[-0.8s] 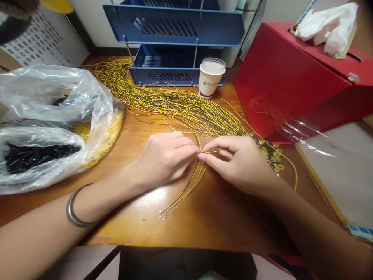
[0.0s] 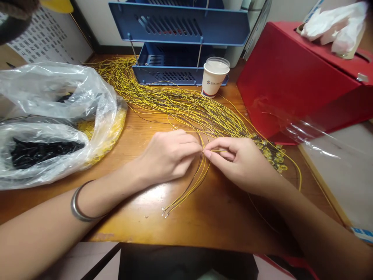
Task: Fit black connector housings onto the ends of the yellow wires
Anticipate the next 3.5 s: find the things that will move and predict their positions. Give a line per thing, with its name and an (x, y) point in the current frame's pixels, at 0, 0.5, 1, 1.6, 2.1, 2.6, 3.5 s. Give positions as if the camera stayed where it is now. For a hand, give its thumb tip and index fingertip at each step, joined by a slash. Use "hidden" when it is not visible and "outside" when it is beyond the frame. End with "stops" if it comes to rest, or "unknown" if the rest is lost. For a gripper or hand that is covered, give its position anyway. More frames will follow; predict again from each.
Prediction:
left hand: (197, 153)/(198, 155) (199, 150)/(202, 145) (198, 150)/(202, 149) (205, 151)/(202, 155) (206, 156)/(203, 160) (205, 154)/(203, 157) (195, 149)/(196, 150)
right hand: (208, 155)/(206, 159) (212, 147)/(212, 156) (212, 147)/(212, 155) (212, 149)/(210, 155) (210, 154)/(210, 161) (212, 151)/(210, 156) unknown

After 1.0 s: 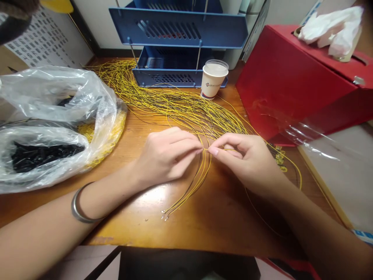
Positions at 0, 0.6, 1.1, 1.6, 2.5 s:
left hand: (197, 153)/(202, 151) (205, 154)/(202, 157) (205, 158)/(202, 163) (205, 157)/(203, 159) (195, 151)/(196, 152)

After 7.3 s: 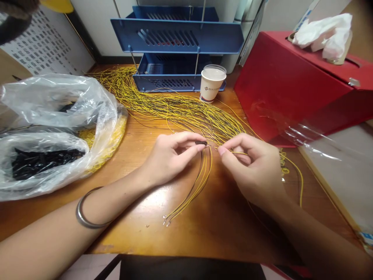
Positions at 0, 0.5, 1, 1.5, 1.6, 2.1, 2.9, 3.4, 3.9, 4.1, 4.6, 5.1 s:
yellow wire: (253, 212) (253, 212) (248, 211) (238, 207) (238, 207) (239, 208) (235, 207) (235, 208) stops
black connector housing: (202, 143) (203, 142) (207, 144) (209, 148) (209, 148) (209, 145) (208, 146) (209, 148) (211, 149) (211, 150) (212, 150) (210, 146)
left hand: (205, 148)/(205, 143) (205, 147)/(207, 140) (204, 151)/(212, 142) (207, 154)/(219, 146) (207, 155)/(219, 146) (206, 151)/(211, 144) (202, 150)/(207, 150) (202, 152)/(209, 152) (203, 152)/(208, 158) (204, 152)/(208, 159) (203, 153)/(209, 154) (205, 151)/(206, 156)
right hand: (223, 150)/(225, 158) (223, 149)/(224, 157) (225, 142)/(224, 148) (218, 146)/(215, 149) (216, 147)/(214, 150) (217, 144)/(215, 150) (211, 145)/(211, 150) (213, 143)/(211, 151) (214, 142)/(211, 149) (214, 143)/(211, 150) (215, 143)/(218, 152) (217, 140)/(217, 148)

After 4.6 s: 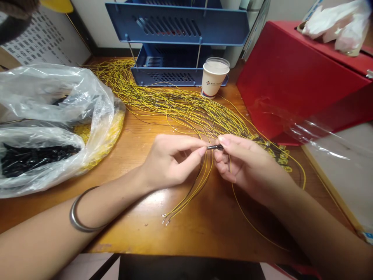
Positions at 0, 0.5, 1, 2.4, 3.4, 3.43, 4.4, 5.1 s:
yellow wire: (241, 210) (242, 209) (246, 213) (249, 215) (249, 215) (248, 215) (252, 216) (252, 215)
black connector housing: (214, 147) (212, 143) (206, 136) (207, 143) (206, 142) (206, 142) (208, 144) (210, 145)
left hand: (205, 151)/(211, 152) (206, 148)/(207, 153) (201, 141)/(203, 146) (201, 147)/(201, 150) (201, 146)/(201, 149) (201, 147)/(201, 149) (204, 147)/(202, 153) (205, 149)/(203, 155)
right hand: (217, 140)/(220, 150) (220, 137)/(219, 145) (222, 145)/(225, 155) (220, 148)/(221, 156) stops

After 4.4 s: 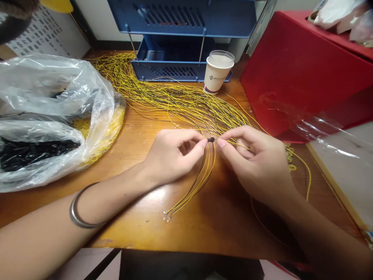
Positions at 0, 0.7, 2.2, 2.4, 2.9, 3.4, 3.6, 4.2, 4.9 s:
left hand: (207, 144)/(205, 149) (208, 145)/(206, 152) (210, 146)/(211, 141) (209, 145)/(210, 140) (209, 145)/(209, 139) (208, 145)/(209, 140) (209, 145)/(209, 141) stops
right hand: (222, 143)/(221, 145) (223, 145)/(222, 148) (217, 145)/(216, 140) (218, 143)/(221, 140) (221, 143)/(225, 151) (221, 145)/(225, 152) (222, 144)/(226, 152) (220, 146)/(223, 152) (220, 145)/(222, 152)

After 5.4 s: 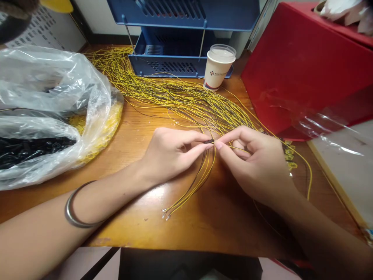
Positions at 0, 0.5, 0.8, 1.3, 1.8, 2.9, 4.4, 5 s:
yellow wire: (259, 212) (260, 214) (261, 212) (257, 209) (251, 204) (251, 201) (262, 208) (255, 205)
black connector housing: (209, 142) (209, 139) (210, 140) (210, 138) (210, 141) (210, 138) (212, 137) (205, 129)
left hand: (210, 146)/(210, 143) (209, 144)/(210, 140) (210, 144)/(212, 140) (209, 143)/(212, 139) (210, 144)/(213, 140) (211, 143)/(214, 138) (210, 142)/(215, 137) (205, 135)/(206, 131)
right hand: (220, 145)/(221, 151) (223, 142)/(228, 150) (222, 141)/(227, 149) (216, 141)/(219, 145) (216, 141)/(220, 147) (218, 138)/(225, 145) (225, 135)/(231, 147) (220, 137)/(225, 142)

